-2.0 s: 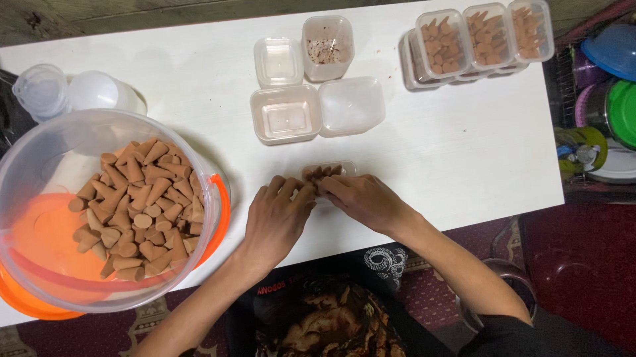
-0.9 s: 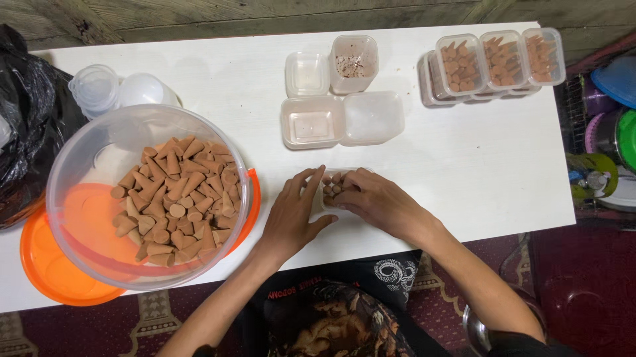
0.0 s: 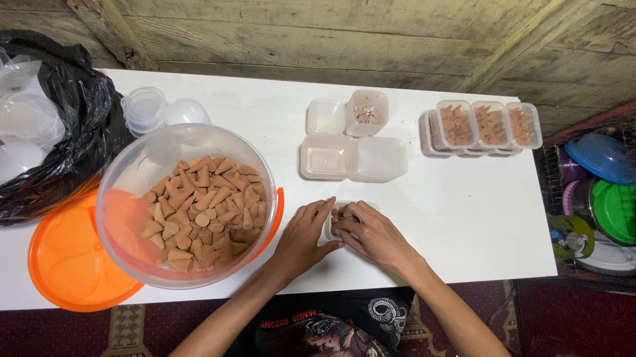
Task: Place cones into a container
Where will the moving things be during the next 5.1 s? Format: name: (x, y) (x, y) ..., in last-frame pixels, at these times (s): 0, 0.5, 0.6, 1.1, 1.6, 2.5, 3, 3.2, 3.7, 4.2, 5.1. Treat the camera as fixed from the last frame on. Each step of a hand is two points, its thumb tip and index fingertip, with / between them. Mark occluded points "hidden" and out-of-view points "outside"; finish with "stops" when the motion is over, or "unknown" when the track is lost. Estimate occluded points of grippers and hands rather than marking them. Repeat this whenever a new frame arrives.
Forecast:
left hand: (340, 244)/(334, 198) (334, 246)/(335, 228) (336, 245)/(336, 220) (342, 244)/(337, 198) (341, 242)/(335, 198) (341, 243)/(335, 198) (341, 243)/(335, 197) (340, 243)/(334, 197) (341, 295)/(342, 241) (190, 266)/(169, 237) (146, 190)/(177, 167)
right hand: (336, 233)/(337, 230) (357, 231)/(354, 228) (353, 231)/(351, 229) (337, 235)/(339, 234) (338, 230)/(339, 227) (355, 232)/(357, 230) (348, 232)/(351, 231) (348, 232)/(352, 230) (362, 211)/(360, 203) (280, 182)/(275, 169) (261, 175)/(234, 165)

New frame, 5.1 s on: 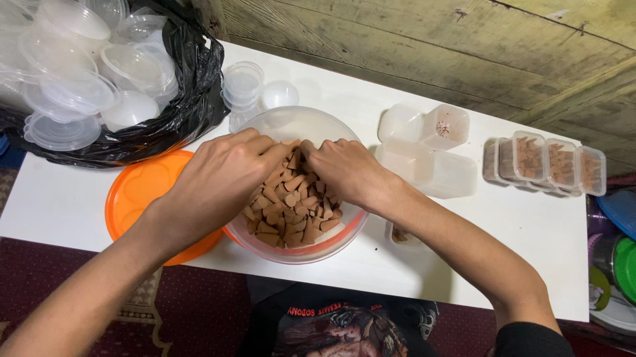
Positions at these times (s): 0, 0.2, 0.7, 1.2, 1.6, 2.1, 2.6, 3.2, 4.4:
brown incense cone: hidden hidden hidden hidden (269, 169) (266, 162) (263, 164) (280, 164) (256, 151)
left hand: (259, 162)/(291, 146) (257, 161)/(274, 164) (271, 172)/(271, 174) (271, 171)/(265, 172) (259, 178)/(257, 182) (255, 169)/(271, 166) (256, 172)/(277, 163) (278, 166)/(280, 161) (253, 152)/(252, 142)
right hand: (340, 168)/(317, 153) (333, 167)/(318, 147) (337, 194)/(334, 177) (349, 180)/(343, 177) (344, 165)/(332, 165) (316, 207)/(329, 204) (327, 205)/(325, 198) (345, 187)/(332, 174) (304, 209)/(305, 194)

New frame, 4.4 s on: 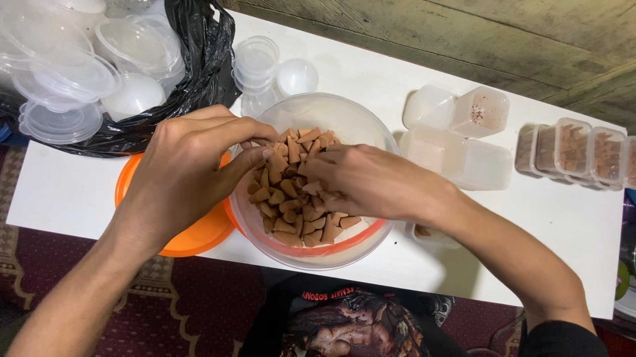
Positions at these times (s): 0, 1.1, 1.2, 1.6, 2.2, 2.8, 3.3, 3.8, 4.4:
brown incense cone: (274, 149) (432, 232) (462, 252) (512, 277) (449, 235) hidden hidden hidden hidden
brown incense cone: hidden (453, 207) (467, 216) (505, 235) (463, 240) (440, 230) hidden hidden hidden
left hand: (271, 149)/(270, 138) (419, 227)/(422, 226) (450, 253)/(450, 249) (505, 279)/(503, 278) (445, 234)/(449, 237) (422, 232)/(436, 234) (432, 238)/(434, 230) (420, 239)/(416, 232) (478, 315)/(477, 287)
right hand: (323, 207)/(325, 191) (474, 216)/(456, 203) (494, 222)/(471, 209) (526, 248)/(515, 234) (471, 247)/(471, 246) (443, 237)/(440, 238) (445, 237)/(439, 239) (458, 238)/(453, 237) (493, 226)/(489, 213)

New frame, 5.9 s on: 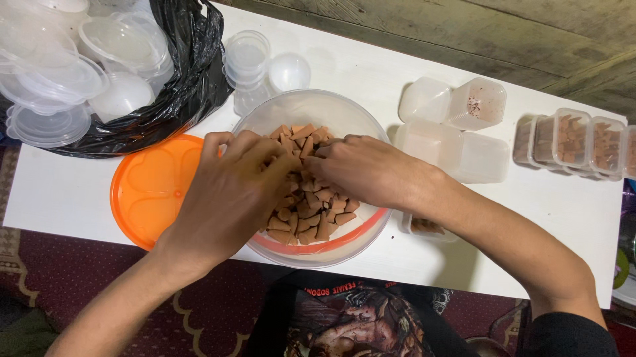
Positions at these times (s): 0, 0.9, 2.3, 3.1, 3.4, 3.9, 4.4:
left hand: (275, 178)/(283, 174) (266, 181)/(274, 198) (291, 180)/(287, 191) (289, 185)/(282, 184) (292, 183)/(286, 186) (284, 177)/(282, 181) (257, 185)/(284, 181)
right hand: (331, 172)/(332, 176) (341, 188)/(334, 199) (347, 177)/(357, 168) (342, 166)/(336, 146) (338, 185)/(335, 177) (315, 224)/(316, 225) (330, 208)/(327, 221)

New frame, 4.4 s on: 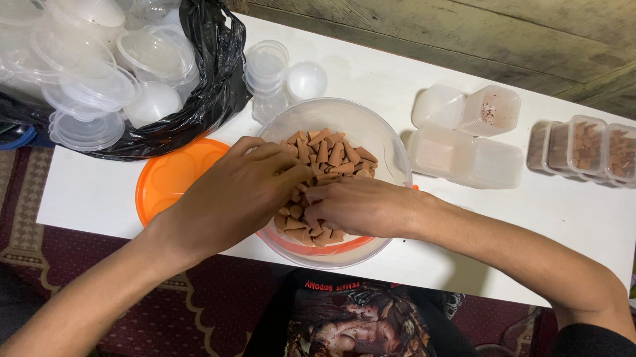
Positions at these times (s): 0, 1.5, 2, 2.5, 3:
brown incense cone: hidden hidden (309, 172) (303, 133) (319, 146)
left hand: (276, 187)/(302, 184) (306, 224)/(309, 211) (306, 172)/(324, 166) (304, 141)/(311, 115) (309, 149)/(325, 139)
right hand: (344, 210)/(341, 223) (346, 195)/(347, 182) (316, 229)/(319, 226) (338, 196)/(333, 195) (344, 202)/(338, 200)

